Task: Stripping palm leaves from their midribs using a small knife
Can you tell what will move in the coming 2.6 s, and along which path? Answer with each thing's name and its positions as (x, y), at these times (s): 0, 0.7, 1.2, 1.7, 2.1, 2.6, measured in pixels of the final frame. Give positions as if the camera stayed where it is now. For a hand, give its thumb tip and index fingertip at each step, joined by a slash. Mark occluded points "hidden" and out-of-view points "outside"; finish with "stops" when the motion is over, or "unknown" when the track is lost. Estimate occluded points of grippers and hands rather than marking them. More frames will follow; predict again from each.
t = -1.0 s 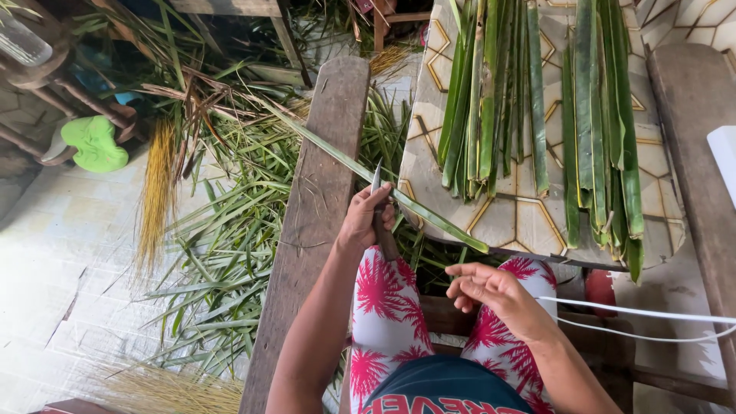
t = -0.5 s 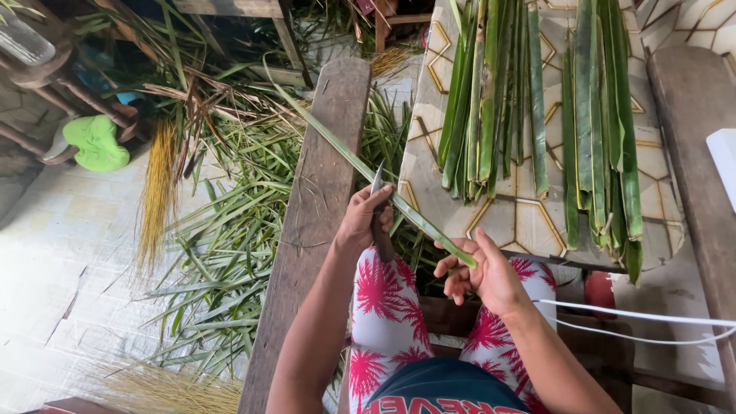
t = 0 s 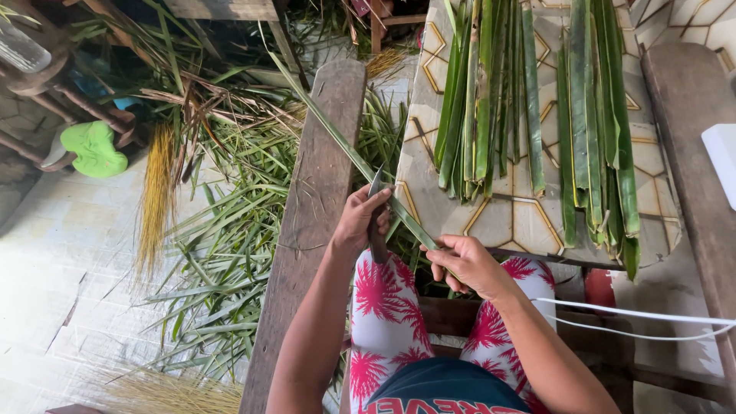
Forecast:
long green palm leaf: (352, 154) (369, 105) (363, 79) (350, 76) (360, 73) (370, 71)
small knife with dark handle: (375, 221) (376, 221) (383, 218) (385, 221) stops
left hand: (391, 192)/(392, 191) (379, 180)/(388, 180) (388, 186)/(397, 178) (393, 190)/(402, 179) (398, 199)/(405, 184) (397, 197)/(406, 186)
right hand: (428, 255)/(424, 253) (429, 215)/(422, 224) (415, 190)/(412, 198) (415, 194)/(413, 205) (417, 190)/(412, 200) (416, 186)/(414, 198)

